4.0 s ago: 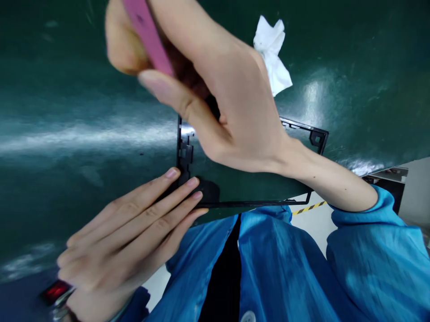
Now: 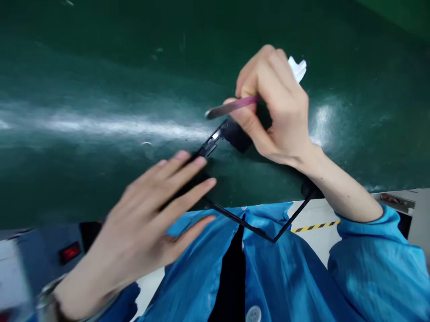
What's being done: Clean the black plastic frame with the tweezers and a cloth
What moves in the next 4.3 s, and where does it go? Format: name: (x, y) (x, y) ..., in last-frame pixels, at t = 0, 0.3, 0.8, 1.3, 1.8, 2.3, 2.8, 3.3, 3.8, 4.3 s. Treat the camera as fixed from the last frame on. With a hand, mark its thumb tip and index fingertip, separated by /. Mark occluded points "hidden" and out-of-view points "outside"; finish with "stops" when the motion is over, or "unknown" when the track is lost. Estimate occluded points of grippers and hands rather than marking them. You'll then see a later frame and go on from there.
pink and gray tweezers: (245, 102) hidden (226, 138) (213, 143) (206, 145) (204, 145) (206, 146) (205, 148) (208, 147) (209, 146)

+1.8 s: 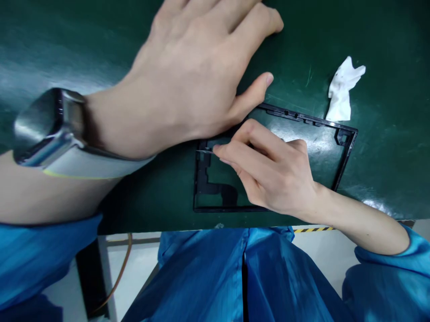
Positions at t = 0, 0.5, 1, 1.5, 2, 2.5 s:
left hand: (264, 74)/(271, 28) (257, 76)/(270, 25) (258, 76)/(270, 22) (257, 77)/(269, 18) (255, 76)/(270, 22) (265, 75)/(272, 22)
right hand: (249, 150)/(219, 151) (241, 151)/(220, 154) (242, 149)/(223, 152) (233, 153)/(221, 154) (238, 151)/(218, 150) (237, 150)/(221, 152)

